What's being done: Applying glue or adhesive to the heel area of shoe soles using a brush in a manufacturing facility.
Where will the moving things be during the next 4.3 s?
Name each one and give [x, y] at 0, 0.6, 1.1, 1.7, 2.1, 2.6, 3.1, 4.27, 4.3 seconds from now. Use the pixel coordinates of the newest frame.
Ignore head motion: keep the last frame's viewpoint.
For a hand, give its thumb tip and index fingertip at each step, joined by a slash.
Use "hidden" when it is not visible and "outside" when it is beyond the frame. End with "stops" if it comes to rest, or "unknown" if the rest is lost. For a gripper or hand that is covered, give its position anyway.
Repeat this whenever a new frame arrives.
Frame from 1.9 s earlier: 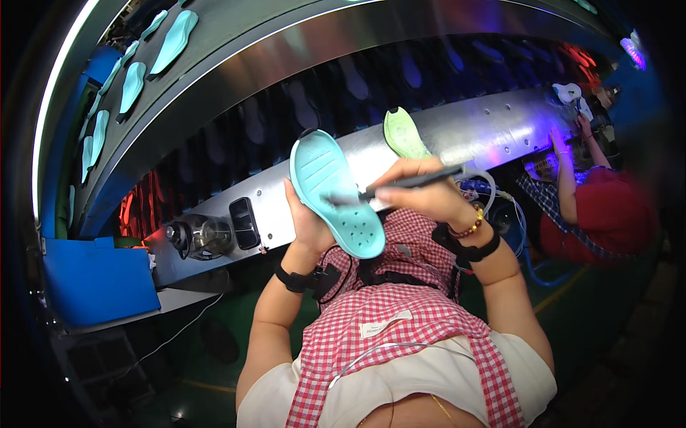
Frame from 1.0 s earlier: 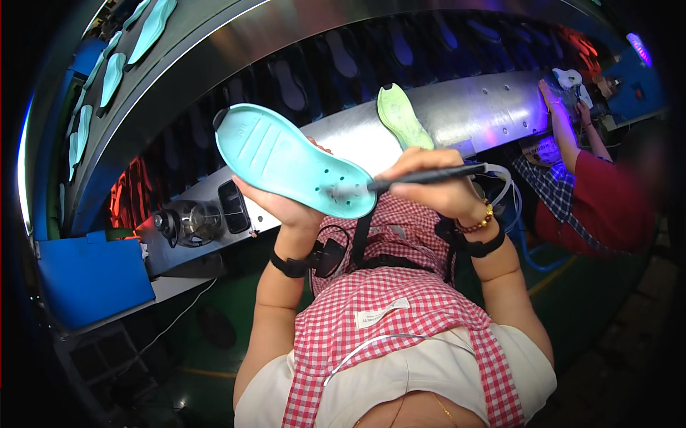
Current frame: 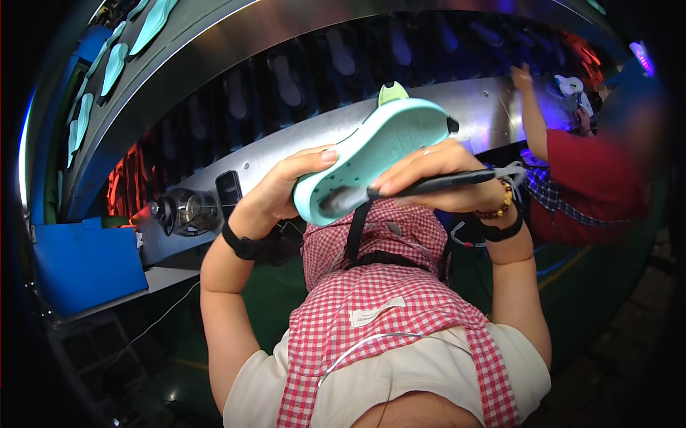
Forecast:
black-handled glue brush: [413, 187] [420, 180] [399, 160] [413, 205] [398, 176] [400, 187] [411, 200] [425, 134] [427, 131]
turquoise shoe sole: [373, 155] [344, 166] [336, 171] [304, 164] [295, 142] [324, 107] [325, 97] [375, 143] [375, 142]
left hand: [332, 154]/[357, 153] [273, 166]/[308, 159] [278, 151]/[346, 131] [230, 164]/[297, 115] [222, 140]/[289, 97] [278, 133]/[329, 104] [272, 115]/[324, 91] [345, 145]/[369, 143] [344, 144]/[367, 142]
right hand: [403, 211]/[391, 195] [418, 194]/[409, 181] [384, 168]/[379, 157] [395, 225]/[385, 209] [399, 182]/[388, 169] [388, 195]/[376, 182] [399, 217]/[389, 200] [419, 144]/[410, 136] [423, 135]/[415, 128]

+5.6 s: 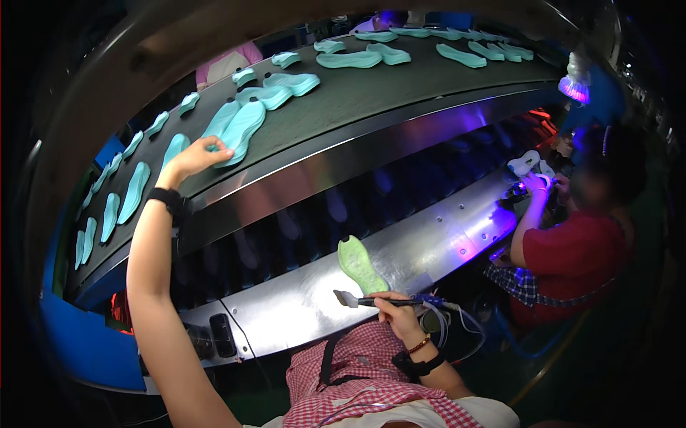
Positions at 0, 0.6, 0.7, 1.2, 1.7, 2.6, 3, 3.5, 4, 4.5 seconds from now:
black-handled glue brush: [377, 302] [396, 295] [398, 295] [402, 292] [403, 285] [346, 297] [314, 322] [329, 330] [332, 334] [335, 325]
turquoise shoe sole: [241, 131] [233, 122] [233, 117] [320, 79] [275, 134] [319, 316] [303, 307] [300, 321] [266, 310] [251, 306]
left hand: [233, 154]/[223, 157] [236, 130]/[209, 144] [241, 121]/[212, 132] [319, 92]/[305, 98] [273, 146]/[255, 145] [282, 302]/[326, 293] [272, 300]/[302, 285] [263, 305]/[300, 292] [230, 314]/[266, 285] [211, 314]/[248, 280]
right hand: [377, 301]/[371, 296] [394, 295]/[389, 291] [396, 293]/[390, 292] [403, 291]/[397, 288] [398, 289]/[398, 279] [342, 299]/[339, 290] [312, 325]/[306, 316] [319, 343]/[312, 333] [327, 346]/[317, 335] [333, 329]/[326, 320]

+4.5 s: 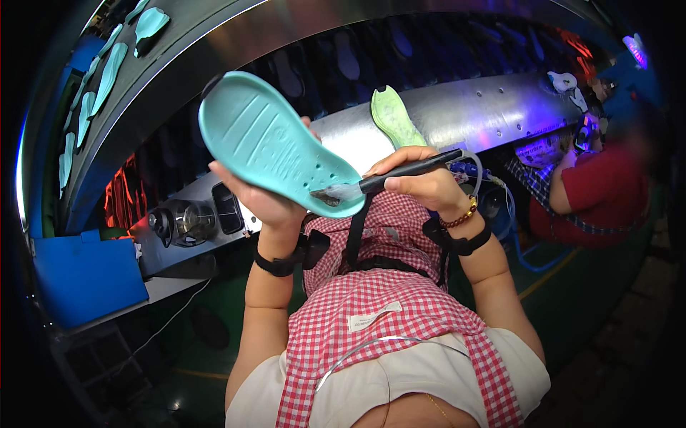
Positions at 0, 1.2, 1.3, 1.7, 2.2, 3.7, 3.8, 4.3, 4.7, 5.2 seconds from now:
black-handled glue brush: [388, 178] [428, 185] [422, 186] [403, 173] [395, 184] [402, 170] [404, 172] [423, 194] [428, 207] [436, 180]
turquoise shoe sole: [277, 147] [352, 181] [346, 178] [343, 183] [328, 176] [308, 119] [310, 113] [354, 115] [387, 171] [369, 171]
left hand: [211, 173]/[270, 112] [295, 176]/[328, 172] [287, 176]/[322, 171] [277, 159]/[345, 136] [258, 165]/[320, 133] [267, 151]/[312, 113] [267, 147]/[314, 112] [295, 125]/[342, 117] [355, 157]/[372, 161] [342, 162]/[357, 161]
right hand: [386, 184]/[377, 171] [424, 210]/[412, 196] [418, 200]/[409, 186] [392, 184]/[386, 173] [387, 201]/[379, 185] [388, 189]/[378, 173] [392, 184]/[383, 168] [414, 214]/[408, 195] [429, 218]/[416, 213] [444, 187]/[425, 182]

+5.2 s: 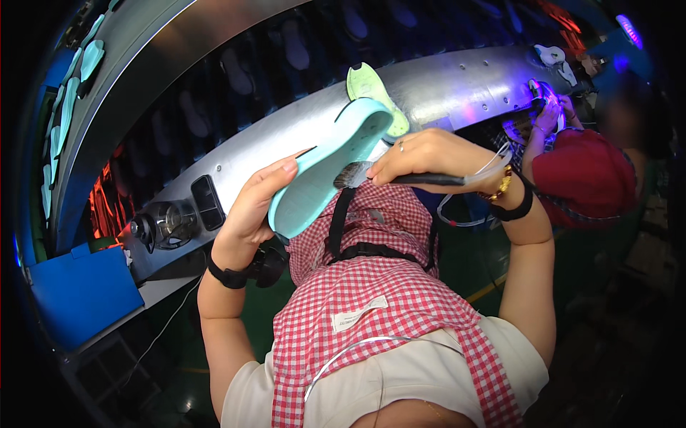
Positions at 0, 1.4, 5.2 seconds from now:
black-handled glue brush: [399, 178] [376, 102] [397, 142]
turquoise shoe sole: [328, 168] [316, 139] hidden
left hand: [296, 164]/[316, 157] [280, 149]/[310, 137] unknown
right hand: [409, 184]/[386, 181] [367, 104]/[363, 94] [388, 143]/[384, 136]

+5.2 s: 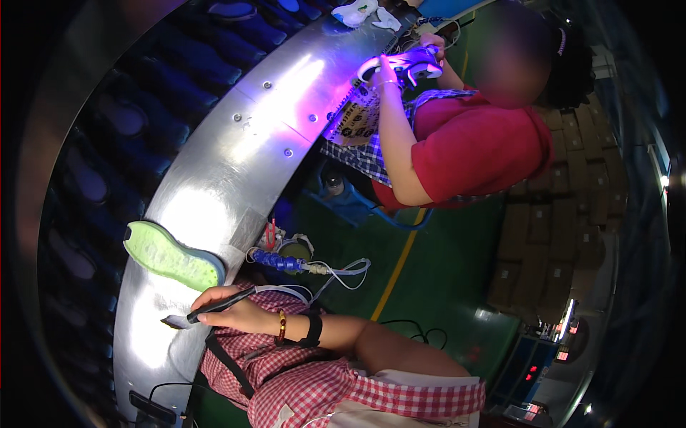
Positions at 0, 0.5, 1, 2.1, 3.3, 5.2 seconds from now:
black-handled glue brush: [210, 308] [220, 307] [205, 322] [241, 295] [206, 410] outside
turquoise shoe sole: hidden hidden hidden hidden [174, 380] [144, 424]
right hand: [203, 321]/[195, 312] [212, 316]/[205, 308] [201, 331]/[193, 321] [239, 301]/[230, 288] [209, 417]/[192, 411] outside

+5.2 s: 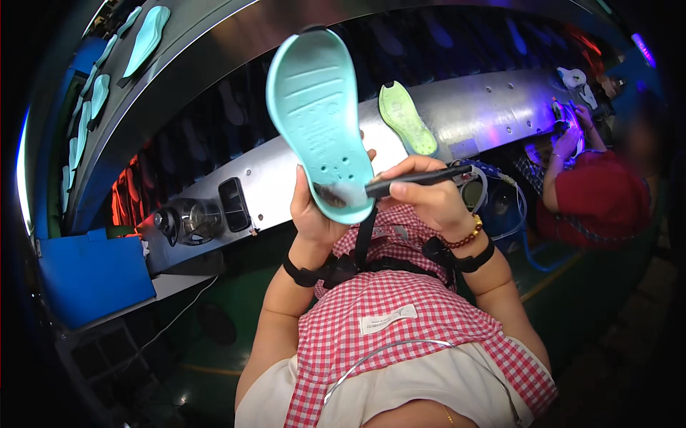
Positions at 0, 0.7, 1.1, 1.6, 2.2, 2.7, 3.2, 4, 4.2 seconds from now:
black-handled glue brush: [394, 185] [422, 222] [417, 186] [399, 175] [392, 224] [399, 196] [391, 204] [406, 205] [418, 211]
turquoise shoe sole: [319, 126] [373, 190] [352, 187] [334, 183] [312, 175] [288, 161] [312, 132] [344, 123] [375, 164]
left hand: [290, 162]/[334, 130] [341, 178]/[364, 175] [288, 181]/[325, 183] [279, 164]/[335, 139] [255, 172]/[313, 134] [222, 182]/[279, 124] [274, 163]/[317, 128] [280, 137]/[324, 120] [333, 154]/[356, 154]
right hand: [398, 184]/[388, 172] [422, 238]/[406, 231] [414, 199]/[404, 182] [387, 183]/[380, 172] [376, 237]/[366, 223] [395, 213]/[382, 196] [383, 213]/[373, 200] [403, 225]/[390, 210] [414, 225]/[398, 222]

